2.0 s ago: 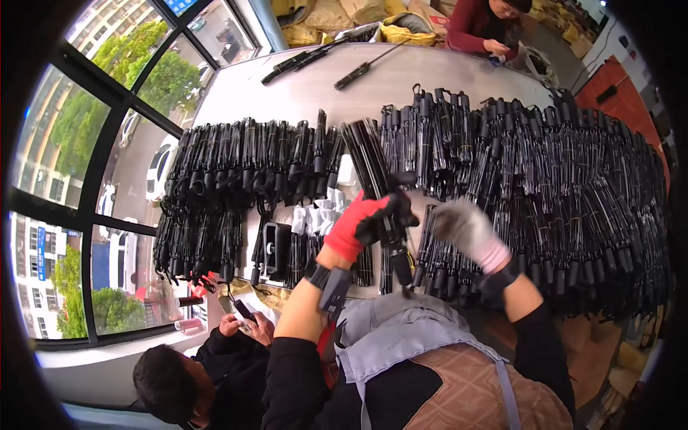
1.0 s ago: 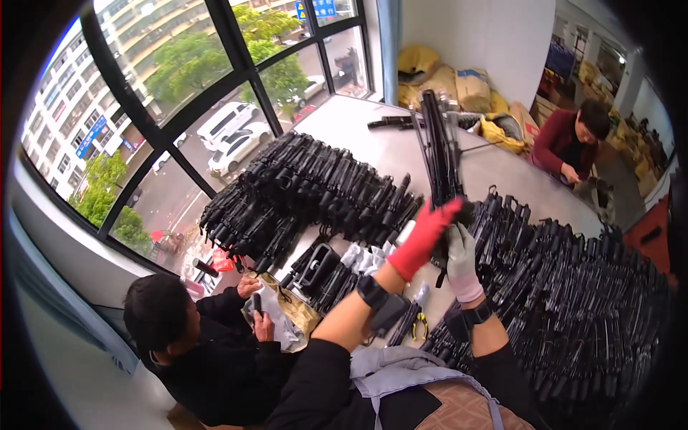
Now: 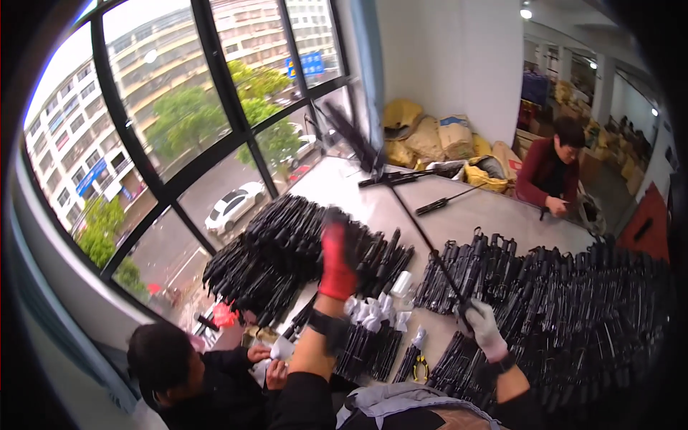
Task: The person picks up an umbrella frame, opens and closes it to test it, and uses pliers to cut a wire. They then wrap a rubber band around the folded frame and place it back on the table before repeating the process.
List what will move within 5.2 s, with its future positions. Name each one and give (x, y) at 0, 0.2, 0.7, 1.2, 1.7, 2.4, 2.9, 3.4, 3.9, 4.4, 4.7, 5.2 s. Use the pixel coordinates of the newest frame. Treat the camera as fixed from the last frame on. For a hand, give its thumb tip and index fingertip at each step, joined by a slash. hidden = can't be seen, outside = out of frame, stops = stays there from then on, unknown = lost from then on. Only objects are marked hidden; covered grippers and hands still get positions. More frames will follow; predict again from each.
black folding umbrella frame: (396, 196) (417, 237) (403, 241) (431, 234) (394, 173) (410, 247) (369, 225) (393, 233) (430, 246) (422, 272) (422, 303) (405, 310)
left hand: (348, 221)/(355, 208) (328, 183)/(363, 175) (360, 163)/(386, 167) (438, 225)/(447, 224) (436, 244)/(436, 246) (361, 182)/(392, 181) (323, 172)/(353, 164) (338, 172)/(362, 163) (414, 210)/(428, 212) (431, 258)/(440, 253) (437, 293)/(441, 287) (414, 318)/(412, 304)
right hand: (465, 305)/(457, 309) (476, 339)/(467, 345) (463, 350)/(459, 351) (444, 289)/(441, 293) (429, 278)/(428, 274) (482, 363)/(470, 368) (464, 318)/(454, 313) (480, 338)/(466, 342) (461, 302)/(453, 304) (481, 283)/(472, 271) (476, 271)/(466, 258) (420, 310)/(420, 306)

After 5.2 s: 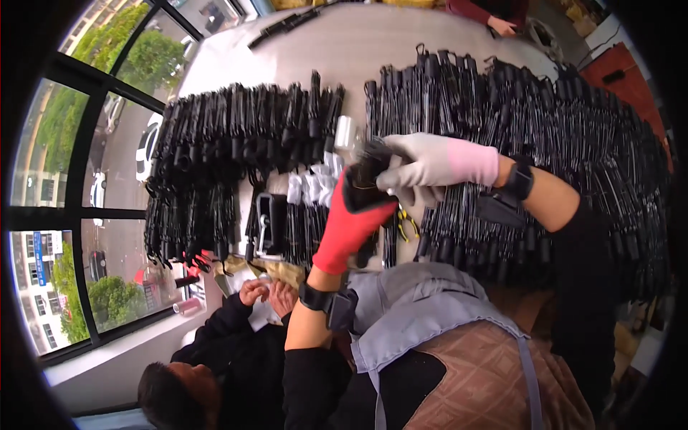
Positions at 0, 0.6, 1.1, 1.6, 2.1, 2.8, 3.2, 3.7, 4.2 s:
black folding umbrella frame: (368, 188) (332, 249) (367, 239) (381, 241) (397, 249) (397, 246) (378, 213) (349, 233) (347, 232)
yellow-handled pliers: (406, 221) (417, 211) (454, 279) (460, 219) (459, 163) (452, 160) (410, 115) (411, 256) (406, 264)
thin yellow rubber band: (363, 186) (321, 231) (366, 218) (384, 225) (402, 240) (403, 233) (377, 181) (332, 209) (329, 210)
left hand: (385, 197)/(373, 176) (335, 230)/(345, 224) (380, 226)/(388, 219) (400, 235)/(402, 230) (418, 253)/(415, 242) (420, 246)/(414, 241) (394, 195)/(388, 198) (358, 219)/(353, 206) (358, 219)/(346, 210)
right hand: (392, 187)/(386, 177) (419, 206)/(422, 200) (455, 287)/(449, 281) (451, 230)/(450, 219) (470, 161)/(464, 146) (459, 155)/(458, 147) (412, 119)/(408, 113) (421, 266)/(419, 249) (417, 277)/(417, 256)

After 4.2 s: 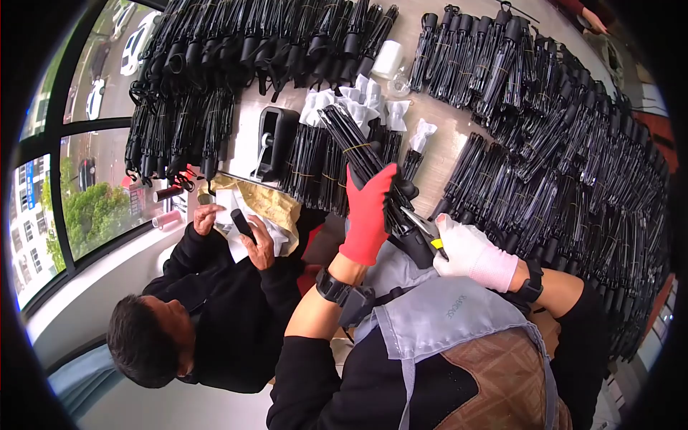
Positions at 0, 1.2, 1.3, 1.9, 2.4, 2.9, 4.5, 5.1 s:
black folding umbrella frame: (374, 181) (221, 135) (231, 113) hidden hidden hidden hidden hidden
black folding umbrella frame: hidden (502, 77) (502, 77) (493, 130) (453, 129) (406, 153) outside hidden
yellow-handled pliers: (430, 234) (448, 151) stops
left hand: (393, 169)/(376, 151) (233, 133)/(214, 123) (244, 118)/(227, 109) (499, 122)/(530, 96) (485, 150)/(472, 104) (417, 160)/(405, 126) unknown
right hand: (440, 253)/(444, 228) (462, 143)/(475, 141) (474, 125)/(488, 126) (546, 164)/(547, 143) (474, 150)/(480, 134) (472, 162)/(472, 174) (510, 35)/(477, 21) (509, 87)/(482, 69)

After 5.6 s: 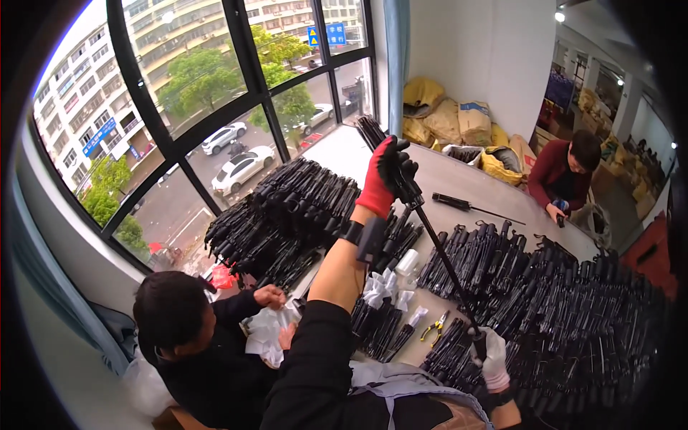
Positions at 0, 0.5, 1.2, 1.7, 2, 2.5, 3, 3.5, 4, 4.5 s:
black folding umbrella frame: (421, 215) (446, 230) (422, 156) (428, 217) (450, 237) (431, 262) (411, 257) (292, 260) hidden hidden
black folding umbrella frame: hidden hidden hidden hidden hidden hidden hidden (497, 266) (476, 253) (455, 304)
left hand: (389, 138)/(408, 139) (459, 215)/(460, 212) (456, 233)/(452, 232) (380, 139)/(411, 140) (456, 209)/(468, 216) (443, 273)/(444, 261) (414, 269)/(412, 255) (302, 258)/(303, 250) (427, 271)/(437, 254) (471, 310)/(474, 297)
right hand: (484, 336)/(479, 333) (460, 277)/(452, 272) (446, 267)/(440, 266) (484, 343)/(473, 341) (466, 290)/(473, 275) (480, 253)/(482, 231) (434, 274)/(433, 272) (496, 289)/(507, 289) (492, 288)/(491, 288) (489, 278)/(495, 264)

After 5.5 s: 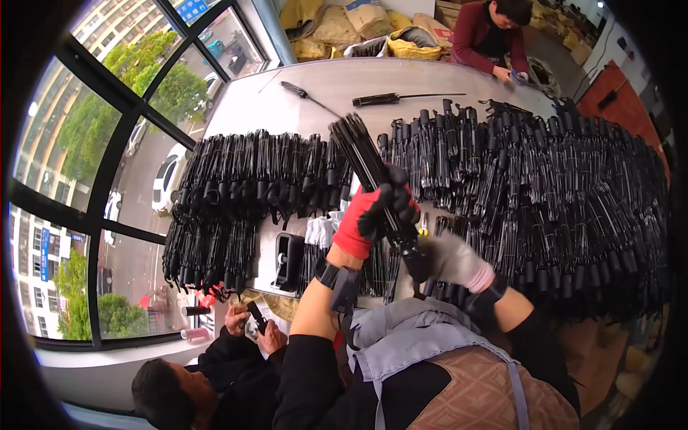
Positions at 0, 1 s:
black folding umbrella frame: (381, 196) (376, 114)
left hand: (382, 189)/(408, 174) (405, 127)/(402, 126)
right hand: (439, 219)/(418, 231) (404, 166)/(395, 162)

